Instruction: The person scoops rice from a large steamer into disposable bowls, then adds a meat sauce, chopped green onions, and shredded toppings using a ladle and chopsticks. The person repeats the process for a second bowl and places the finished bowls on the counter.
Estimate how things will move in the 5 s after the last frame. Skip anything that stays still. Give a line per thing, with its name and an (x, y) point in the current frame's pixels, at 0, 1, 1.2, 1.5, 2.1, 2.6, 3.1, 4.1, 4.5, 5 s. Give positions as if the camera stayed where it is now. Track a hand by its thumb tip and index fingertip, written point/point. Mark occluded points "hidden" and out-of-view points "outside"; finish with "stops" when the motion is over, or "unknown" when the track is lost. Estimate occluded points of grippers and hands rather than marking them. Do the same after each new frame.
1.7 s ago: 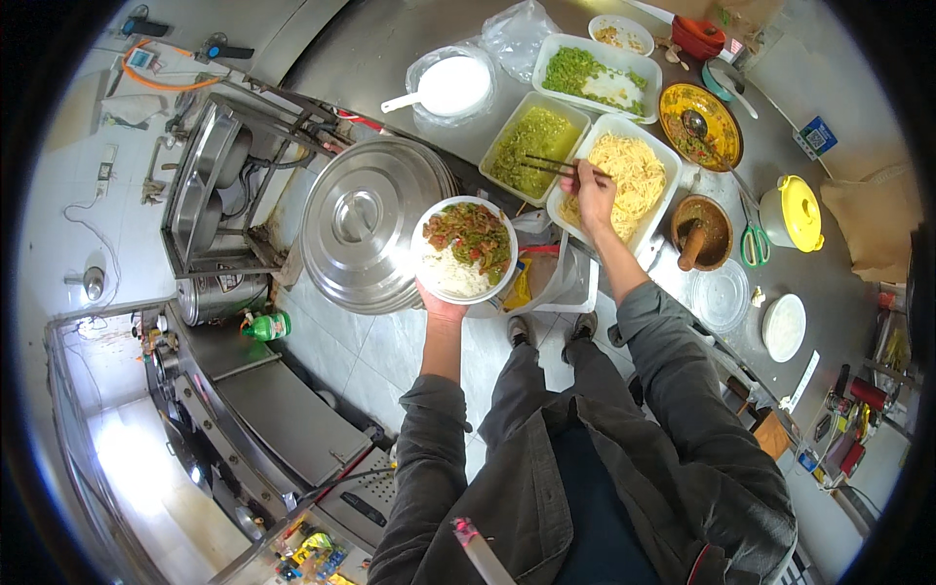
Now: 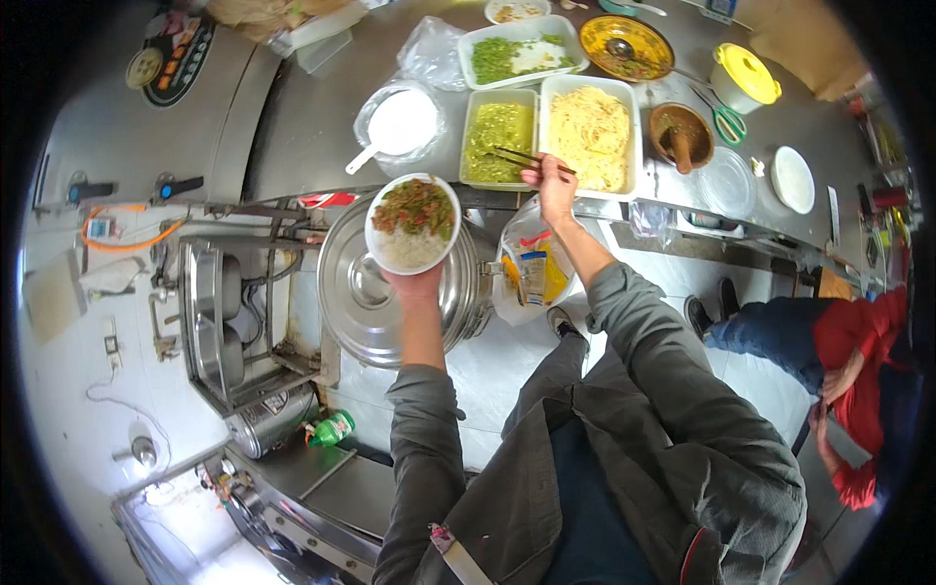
white disposable bowl of rice with toppings: (412, 224) (467, 192) (474, 184) (469, 186) (469, 188) (479, 197) (470, 201) (461, 241) (467, 210) (473, 199)
pair of dark chopsticks: (531, 162) (560, 144) (516, 191) (528, 214) (523, 223) (511, 210) (528, 237) (535, 152) (552, 134) (550, 219)
left hand: (377, 243)/(393, 213) (429, 200)/(445, 171) (434, 189)/(454, 160) (433, 192)/(452, 161) (428, 198)/(450, 165) (434, 203)/(454, 175) (422, 212)/(446, 178) (422, 252)/(442, 222) (428, 220)/(445, 190) (430, 208)/(451, 175)
right hand: (550, 155)/(537, 155) (599, 137)/(578, 138) (545, 184)/(527, 183) (560, 213)/(544, 204) (563, 215)/(546, 218) (544, 213)/(529, 205) (564, 232)/(547, 232) (553, 141)/(541, 147) (586, 125)/(569, 130) (579, 209)/(563, 208)

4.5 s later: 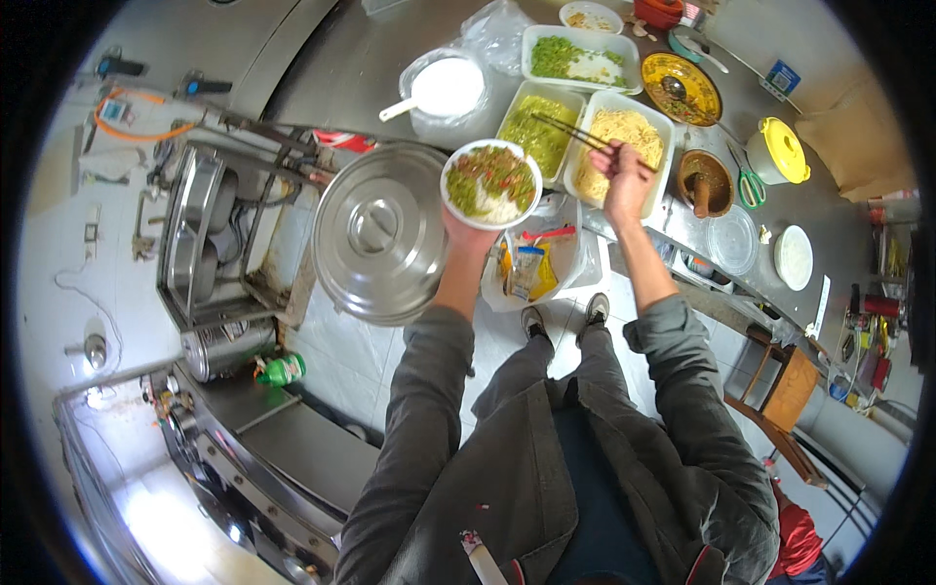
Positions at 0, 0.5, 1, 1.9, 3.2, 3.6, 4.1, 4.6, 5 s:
white disposable bowl of rice with toppings: (491, 184) (502, 176) (504, 187) (527, 201) (596, 162) (580, 151) (571, 153) (553, 159) (558, 160)
pair of dark chopsticks: (594, 142) (573, 217) (586, 241) (674, 176) (683, 185) (689, 172) (706, 159) (669, 150) (687, 150)
left hand: (451, 182)/(477, 159) (459, 171)/(489, 147) (460, 187)/(491, 166) (488, 201)/(513, 181) (573, 160)/(588, 135) (543, 148)/(573, 127) (531, 152)/(554, 129) (521, 157)/(542, 136) (523, 160)/(544, 137)
right hand: (630, 145)/(612, 143) (605, 215)/(589, 210) (630, 248)/(612, 236) (688, 174)/(674, 174) (712, 173)/(692, 172) (723, 157)/(700, 163) (741, 153)/(719, 153) (683, 140)/(673, 144) (714, 146)/(699, 148)

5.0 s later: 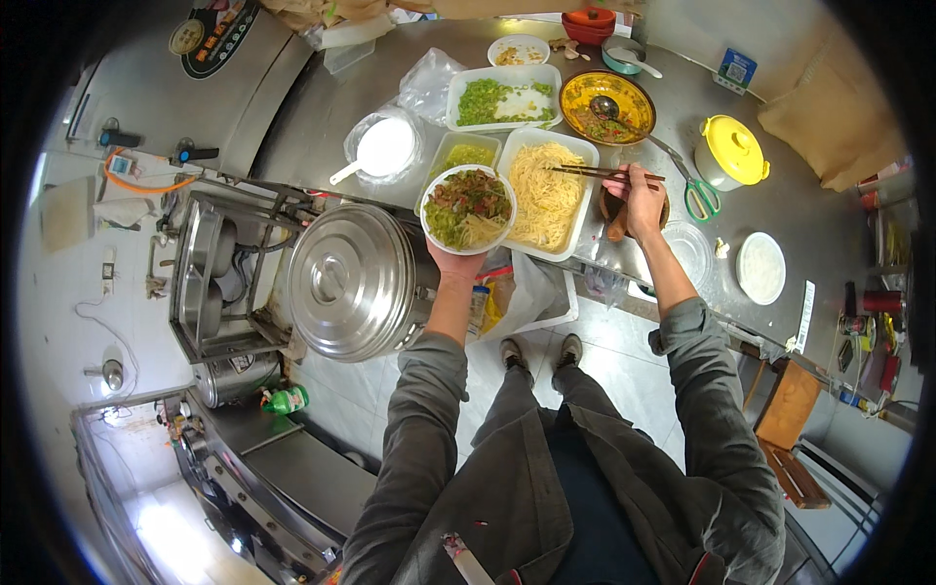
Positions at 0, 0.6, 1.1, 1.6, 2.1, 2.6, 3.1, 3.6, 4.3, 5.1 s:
white disposable bowl of rice with toppings: (468, 209) (490, 199) (482, 203) (489, 204) (490, 206) (498, 214) (499, 228) (460, 240) (595, 345) (649, 277)
pair of dark chopsticks: (605, 174) (578, 198) (567, 210) (568, 207) (566, 223) (576, 238) (578, 241) (546, 237) (555, 248) (555, 248)
clear plastic lid: (687, 257) (687, 257) (687, 257) (687, 257) (687, 257) (687, 257) (687, 257) (687, 257) (698, 265) (683, 278)
left hand: (434, 215)/(454, 190) (451, 203)/(472, 176) (447, 211)/(471, 183) (451, 208)/(473, 182) (453, 213)/(479, 186) (460, 219)/(482, 194) (467, 249)/(487, 212) (422, 251)/(448, 226) (561, 322)/(593, 316) (611, 270)/(628, 259)
right hand: (635, 164)/(620, 169) (615, 170)/(598, 182) (608, 184)/(591, 190) (614, 184)/(593, 193) (613, 197)/(591, 206) (622, 212)/(599, 221) (637, 225)/(614, 227) (560, 251)/(563, 241) (697, 306)/(695, 294) (704, 296)/(695, 299)

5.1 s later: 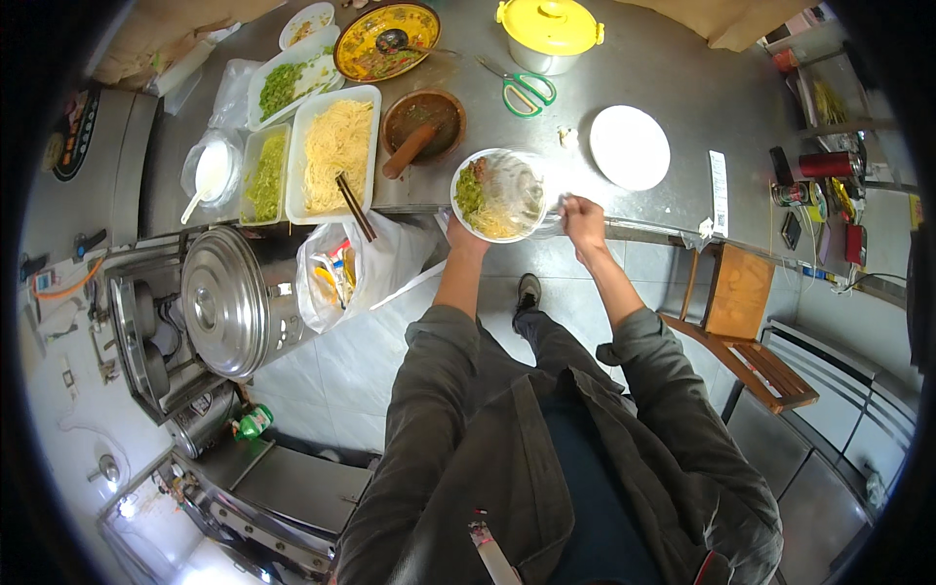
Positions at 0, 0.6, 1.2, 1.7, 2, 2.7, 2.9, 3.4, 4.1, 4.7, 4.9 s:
white disposable bowl of rice with toppings: (497, 196) (504, 175) (507, 174) (516, 169) (514, 164) (507, 204) (517, 240) (579, 193) (672, 101) stops
clear plastic lid: (524, 186) (501, 171) (505, 168) (515, 162) (514, 157) (512, 201) (523, 238) (585, 192) (675, 100) stops
white disposable bowl of rice: (629, 148) (629, 148) (629, 148) (629, 148) (629, 148) (629, 148) (629, 148) (629, 148) (612, 153) (533, 265) (521, 316)
clear plastic lid: (630, 146) (630, 146) (630, 146) (630, 146) (630, 146) (630, 146) (630, 146) (630, 146) (611, 152) (532, 261) (519, 316)
left hand: (449, 203)/(466, 184) (459, 193)/(468, 194) (461, 180)/(465, 183) (540, 188)/(488, 161) (534, 188)/(499, 147) (444, 210)/(453, 208) (452, 233)/(470, 230) (510, 187)/(516, 179) (585, 147)/(580, 147) (479, 245)/(498, 226) (472, 287)/(493, 276)
right hand: (566, 198)/(558, 204) (548, 164)/(549, 170) (554, 174)/(545, 185) (509, 144)/(497, 128) (522, 142)/(518, 128) (530, 187)/(544, 194) (533, 213)/(545, 221) (617, 190)/(604, 188) (658, 139)/(647, 146) (581, 229)/(576, 240) (486, 264)/(493, 270)

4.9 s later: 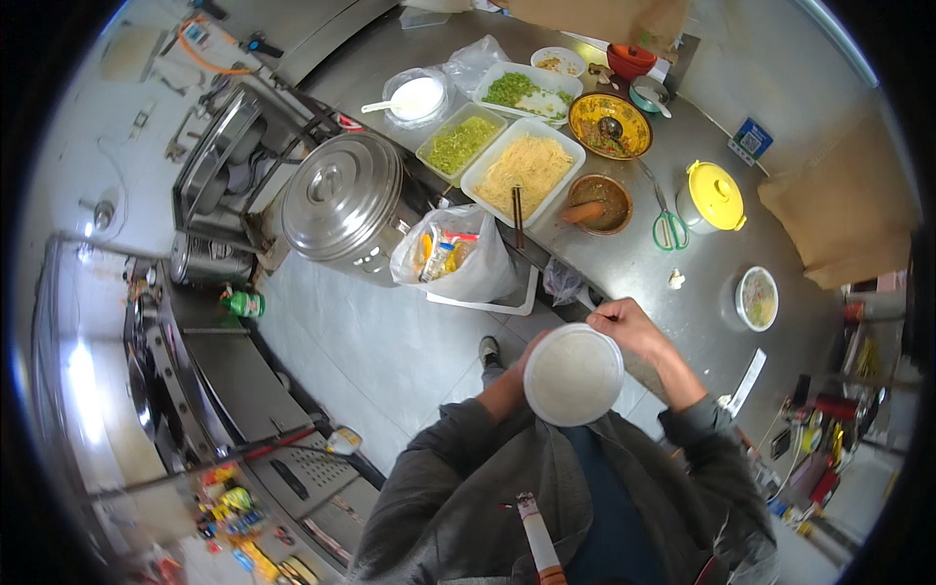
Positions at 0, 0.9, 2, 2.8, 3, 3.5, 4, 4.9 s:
pair of dark chopsticks: (518, 218) (518, 218) (518, 218) (535, 194) (538, 211) (519, 195) stops
white disposable bowl of rice: (573, 376) (476, 326) (391, 240) (429, 233) (430, 219) (449, 194) (517, 166) (553, 148)
clear plastic lid: (573, 374) (469, 313) (672, 243) (660, 236) stops
left hand: (555, 332)/(575, 335) (476, 300)/(500, 309) (393, 231)/(420, 218) (392, 225)/(422, 216) (394, 211)/(424, 204) (419, 183)/(449, 180) (475, 149)/(501, 147) (518, 130)/(536, 133)
right hand: (592, 320)/(590, 327) (522, 306)/(530, 309) (658, 277)/(664, 267) (540, 188)/(542, 190) (538, 213)/(542, 211) (545, 260)/(546, 264) (655, 145)/(651, 151) (638, 181)/(634, 168)

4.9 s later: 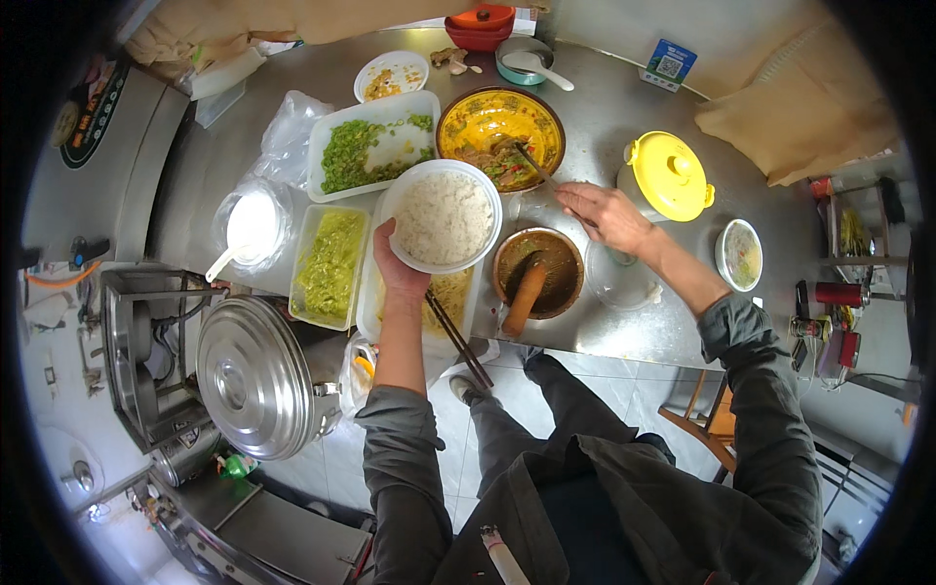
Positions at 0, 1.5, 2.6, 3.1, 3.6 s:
white disposable bowl of rice: (442, 216) (527, 182) (527, 177) stops
metal ladle: (543, 173) (584, 145) (597, 155) (581, 173) (586, 137)
yellow patterned bowl of meat sauce: (500, 139) (570, 121) (575, 110) (582, 106) (584, 107)
left hand: (386, 223)/(410, 204) (514, 193)/(500, 170) (511, 193)/(510, 171) (511, 191)/(512, 171) (513, 189)/(518, 170)
right hand: (572, 211)/(560, 196) (604, 161)/(600, 152) (615, 175)/(611, 160) (618, 207)/(613, 184) (598, 165)/(599, 151)

